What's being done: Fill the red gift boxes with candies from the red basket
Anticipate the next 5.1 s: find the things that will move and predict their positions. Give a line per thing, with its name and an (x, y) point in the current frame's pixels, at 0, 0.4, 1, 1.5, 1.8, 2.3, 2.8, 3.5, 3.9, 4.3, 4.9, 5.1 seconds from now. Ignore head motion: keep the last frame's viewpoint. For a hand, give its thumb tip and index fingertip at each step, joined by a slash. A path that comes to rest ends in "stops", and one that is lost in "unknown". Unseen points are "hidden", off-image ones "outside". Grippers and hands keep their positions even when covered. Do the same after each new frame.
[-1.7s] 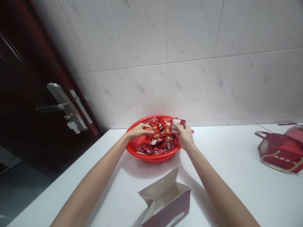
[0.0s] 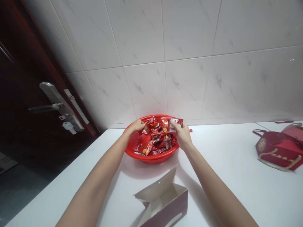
bunch of red and white candy packets: (176, 125) (176, 125) (175, 125) (175, 125) (175, 126) (176, 126) (179, 125) (177, 125) (177, 125) (175, 127) (178, 139) (179, 146)
left hand: (145, 130)/(145, 132) (153, 133)/(153, 134) unknown
right hand: (170, 119)/(171, 121) (170, 120)/(171, 121) (169, 119)/(170, 121) (169, 120)/(170, 121) (169, 120)/(170, 121) (170, 119)/(171, 121) (173, 118)/(175, 120) (172, 117)/(174, 120) (171, 117)/(173, 120) (169, 121)/(168, 122) (173, 131)/(168, 131) (172, 139)/(165, 135)

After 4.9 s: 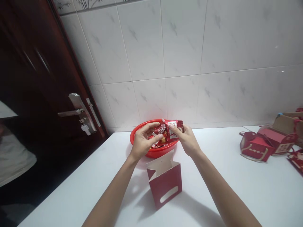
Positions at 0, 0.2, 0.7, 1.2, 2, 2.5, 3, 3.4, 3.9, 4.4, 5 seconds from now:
red gift bag with window: (165, 180) (165, 180) (165, 180) (170, 186) (172, 192) (172, 193) (173, 195) (173, 193) (171, 189) (172, 186) (178, 212)
bunch of red and white candy packets: (173, 130) (173, 132) (178, 134) (167, 152) (170, 168) (172, 172) (173, 178) (173, 176) (173, 153) (173, 150) (179, 190)
left hand: (163, 135)/(160, 125) (163, 137)/(160, 125) (155, 171)/(158, 174) (166, 184)/(163, 159) (167, 183)/(163, 157) (167, 184)/(161, 159) (167, 191)/(162, 162) (168, 183)/(163, 159) (166, 177)/(161, 156) (167, 170)/(163, 153) (169, 221)/(164, 176)
right hand: (170, 124)/(167, 126) (169, 127)/(165, 127) (174, 131)/(170, 129) (167, 154)/(167, 155) (174, 170)/(174, 176) (173, 168)/(172, 173) (172, 181)/(175, 183) (168, 176)/(172, 177) (169, 153)/(168, 156) (174, 152)/(165, 150) (180, 191)/(181, 201)

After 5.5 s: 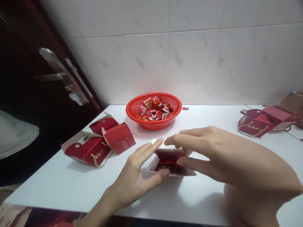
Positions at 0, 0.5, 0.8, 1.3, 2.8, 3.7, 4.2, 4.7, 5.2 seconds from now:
red gift bag with window: (172, 164) (169, 150) (169, 144) (173, 149) (168, 155) (249, 128) outside (291, 134) (291, 134)
left hand: (165, 167)/(163, 139) (164, 129)/(164, 123) (164, 122)/(160, 113) (165, 130)/(166, 125) (164, 133)/(162, 128) (164, 132)/(162, 131) (168, 140)/(167, 140) (165, 138)/(166, 140) (87, 120)/(99, 121)
right hand: (178, 156)/(170, 157) (184, 129)/(178, 111) (181, 133)/(181, 112) (182, 131)/(181, 129) (178, 135)/(176, 131) (286, 122)/(287, 124) outside (299, 97)/outside (113, 137)/(112, 124)

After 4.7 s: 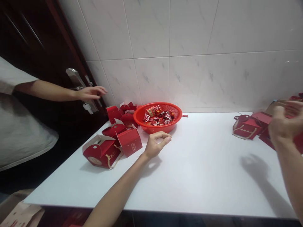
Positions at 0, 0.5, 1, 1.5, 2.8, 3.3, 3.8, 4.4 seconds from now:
small red gift box with arched ends: (130, 141) (130, 143) (155, 148) (170, 149) (179, 152) stops
left hand: (170, 138)/(171, 140) (113, 121)/(121, 123) (151, 129)/(151, 135) (172, 142)/(177, 145) (168, 144)/(171, 137) (162, 122)/(164, 119) (163, 118)/(163, 115) (162, 115)/(163, 118)
right hand: (270, 103)/(280, 102) (127, 138)/(125, 127) (162, 133)/(166, 135) (178, 138)/(173, 136) (188, 118)/(183, 123) (172, 130)/(175, 135) stops

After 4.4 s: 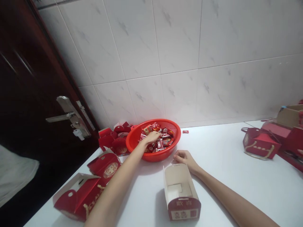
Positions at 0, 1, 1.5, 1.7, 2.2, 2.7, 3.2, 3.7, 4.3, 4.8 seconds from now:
bunch of red wrapped candies: hidden (173, 131) (173, 131) (173, 131) (172, 131) (172, 131) (169, 131) (167, 132) (167, 133) (170, 131)
left hand: (160, 135)/(162, 139) (155, 137)/(157, 137) (161, 149)/(162, 140) (160, 149)/(162, 142) (160, 138)/(162, 132) (159, 134)/(161, 125) (163, 135)/(163, 130) (162, 132)/(165, 128) (155, 146)/(158, 142) (159, 147)/(157, 145)
right hand: (172, 156)/(176, 160) (171, 130)/(172, 129) (171, 130)/(172, 129) (171, 130)/(173, 129) (171, 130)/(172, 130) (171, 130)/(173, 129) (169, 128)/(169, 129) (166, 130)/(169, 132) (166, 131)/(168, 129) (170, 128)/(172, 127)

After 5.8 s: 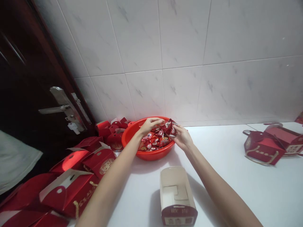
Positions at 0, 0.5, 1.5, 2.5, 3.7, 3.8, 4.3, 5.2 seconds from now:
small red gift box with arched ends: (178, 197) (178, 197) (178, 197) hidden (173, 190) (173, 190) (171, 185) (171, 180)
bunch of red wrapped candies: (169, 129) (169, 129) (170, 130) (171, 179) (169, 188) (169, 188) (167, 185) hidden
left hand: (163, 121)/(165, 122) (152, 142)/(158, 139) (162, 131)/(161, 122) unknown
right hand: (171, 126)/(173, 124) (171, 125)/(173, 125) (169, 126)/(168, 123) (169, 172)/(165, 170) (179, 187)/(177, 193) (180, 188)/(178, 195) (182, 177)/(176, 176) (183, 174)/(177, 165)

